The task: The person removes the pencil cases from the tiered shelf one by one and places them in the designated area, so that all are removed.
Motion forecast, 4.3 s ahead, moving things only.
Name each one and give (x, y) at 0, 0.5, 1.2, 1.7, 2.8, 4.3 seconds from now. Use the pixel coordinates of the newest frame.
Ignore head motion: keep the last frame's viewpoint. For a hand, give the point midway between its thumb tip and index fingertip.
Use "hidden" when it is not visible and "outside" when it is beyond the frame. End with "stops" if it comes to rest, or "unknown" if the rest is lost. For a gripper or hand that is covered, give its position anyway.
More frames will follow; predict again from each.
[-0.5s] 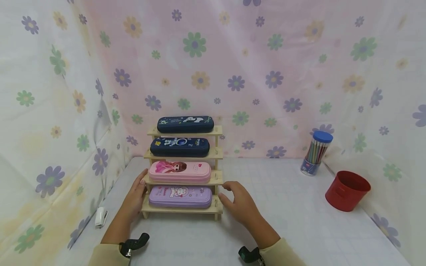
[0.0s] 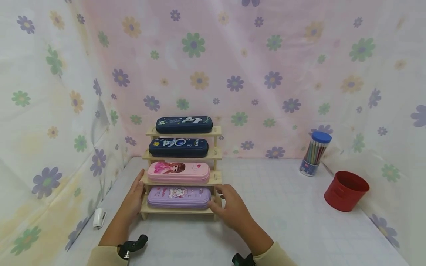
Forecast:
purple cartoon pencil case: (179, 197) (178, 196) (178, 198) (178, 198) (182, 201) (199, 206)
right hand: (214, 195) (206, 198) (202, 199) (202, 200) (206, 202) (225, 204)

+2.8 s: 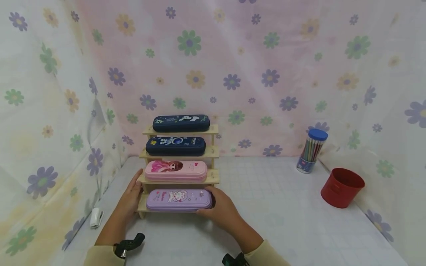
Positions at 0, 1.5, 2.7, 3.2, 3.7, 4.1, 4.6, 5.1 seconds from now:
purple cartoon pencil case: (180, 199) (197, 205) (225, 203) (240, 204) (248, 201) (255, 190) (257, 184) (254, 178)
right hand: (204, 200) (223, 202) (251, 202) (266, 203) (273, 200) (280, 193) (281, 184) (277, 177)

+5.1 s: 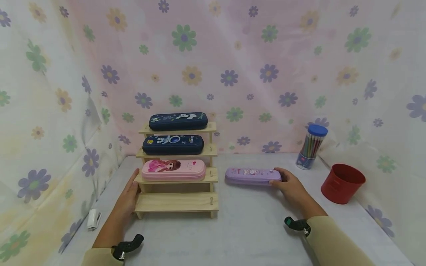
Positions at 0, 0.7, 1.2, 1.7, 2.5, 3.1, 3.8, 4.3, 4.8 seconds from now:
right hand: (276, 174) (278, 172) (278, 170) (276, 170) (280, 171) (288, 174) (267, 171) (247, 174) (232, 173)

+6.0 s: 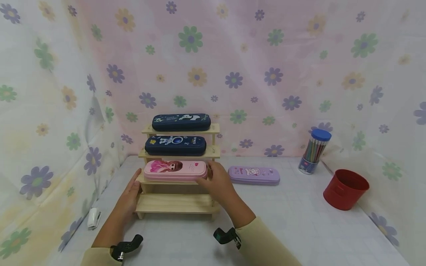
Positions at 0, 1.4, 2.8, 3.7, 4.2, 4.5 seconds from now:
pink princess pencil case: (176, 170) (177, 170) (198, 173) (230, 175) (255, 172) (258, 177)
right hand: (203, 169) (200, 170) (222, 176) (252, 178) (277, 178) (280, 182)

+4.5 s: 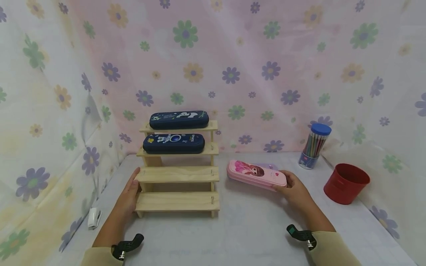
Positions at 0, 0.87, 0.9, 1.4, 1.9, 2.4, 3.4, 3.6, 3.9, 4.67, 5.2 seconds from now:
pink princess pencil case: (256, 174) (256, 185) (257, 185) (259, 185) (257, 187) (246, 186) stops
right hand: (280, 178) (279, 183) (279, 183) (280, 182) (281, 182) (288, 179) (228, 157) (219, 154) (212, 148) (198, 144) (199, 142)

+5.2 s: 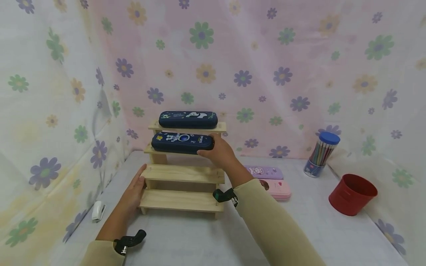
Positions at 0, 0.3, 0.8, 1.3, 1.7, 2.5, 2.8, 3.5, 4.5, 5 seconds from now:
navy astronaut pencil case: (182, 143) (184, 142) (194, 147) (207, 155) (218, 162) (243, 180) (250, 184) (265, 202) stops
right hand: (207, 142) (208, 143) (218, 148) (232, 157) (243, 165) (270, 183) (277, 188) (289, 203) stops

